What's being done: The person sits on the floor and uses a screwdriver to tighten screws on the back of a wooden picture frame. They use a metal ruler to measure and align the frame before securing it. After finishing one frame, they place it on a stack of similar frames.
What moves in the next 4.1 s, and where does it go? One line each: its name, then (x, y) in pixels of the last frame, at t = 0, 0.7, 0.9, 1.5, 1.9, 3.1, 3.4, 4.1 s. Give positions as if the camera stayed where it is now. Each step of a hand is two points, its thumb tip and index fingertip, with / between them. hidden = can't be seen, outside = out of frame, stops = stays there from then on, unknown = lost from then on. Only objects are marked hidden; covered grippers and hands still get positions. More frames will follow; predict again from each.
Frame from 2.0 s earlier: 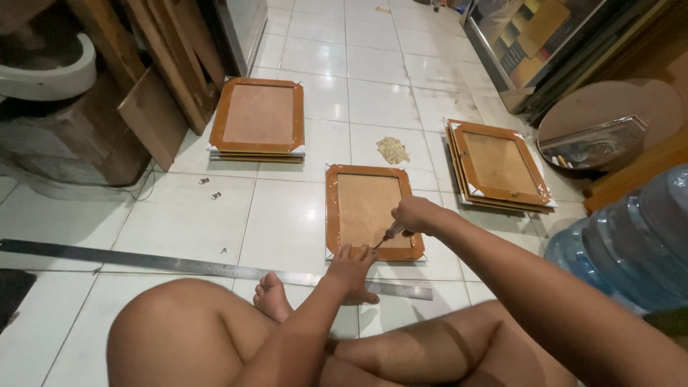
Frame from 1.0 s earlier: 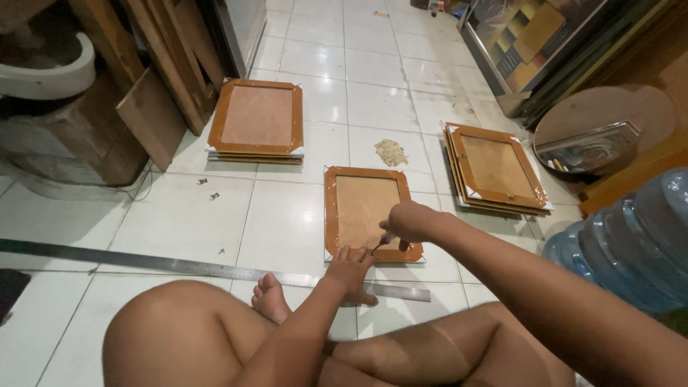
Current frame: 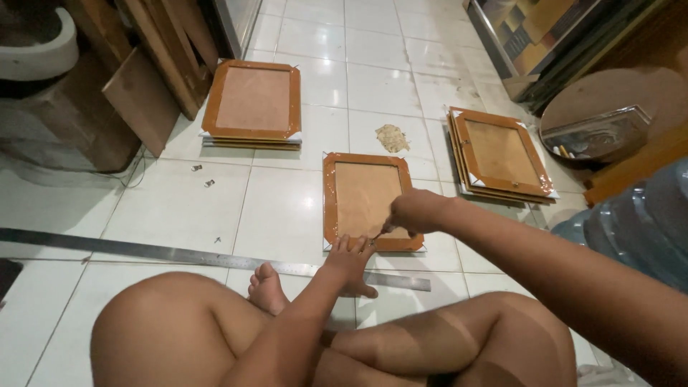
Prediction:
screwdriver with dark and red handle: (388, 227) (391, 230) (388, 231) (394, 228) (389, 233) (387, 229) (401, 233) (392, 224)
right hand: (389, 228)/(392, 229) (403, 232)/(386, 234) (391, 233)/(382, 234) (392, 230)/(401, 204) (397, 233)/(383, 234) (386, 228)/(389, 229) (400, 231)/(417, 216) (394, 205)/(398, 210)

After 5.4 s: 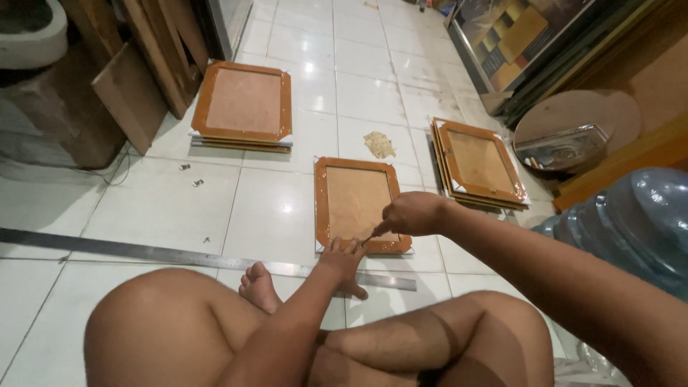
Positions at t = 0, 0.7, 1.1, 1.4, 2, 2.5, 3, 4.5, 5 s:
screwdriver with dark and red handle: (378, 230) (382, 228) (377, 233) (387, 229) (434, 208) (452, 209) (453, 209) (430, 212) (426, 204)
wooden picture frame: (360, 204) (360, 204) (360, 204) (360, 204) (360, 204) (360, 204) (359, 207) (395, 115) (458, 103)
left hand: (368, 299)/(366, 249) (368, 301)/(366, 249) (367, 302)/(365, 251) (366, 300)/(367, 249) (356, 256)/(360, 253) (347, 257)/(351, 252) (355, 246)/(362, 244) (452, 63)/(424, 61) (476, 91)/(465, 94)
right hand: (392, 228)/(378, 233) (382, 222)/(385, 214) (373, 228)/(370, 227) (392, 208)/(395, 223) (447, 217)/(434, 215) (458, 214)/(448, 209) (461, 212)/(452, 211) (436, 211)/(426, 214) (432, 204)/(422, 200)

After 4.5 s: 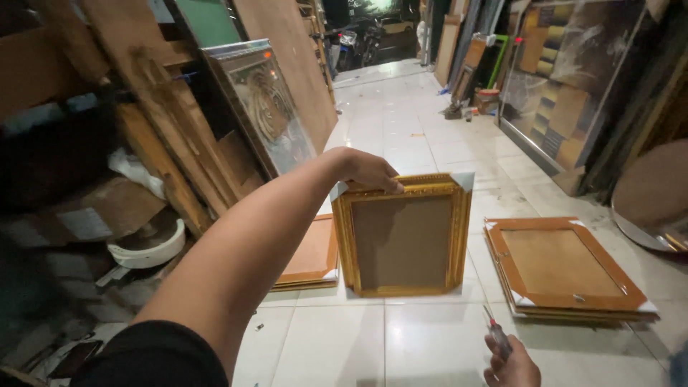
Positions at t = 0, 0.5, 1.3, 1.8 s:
screwdriver with dark and red handle: (498, 335) (484, 325) (491, 311) (495, 301)
wooden picture frame: (402, 236) (485, 205) (568, 237) (566, 254)
left hand: (404, 190)/(395, 191) (478, 195)/(471, 200) (566, 264)/(578, 255) (583, 300)/(575, 282)
right hand: (505, 333)/(492, 338) (491, 325)/(479, 320) (502, 326)/(485, 315) (507, 328)/(496, 313)

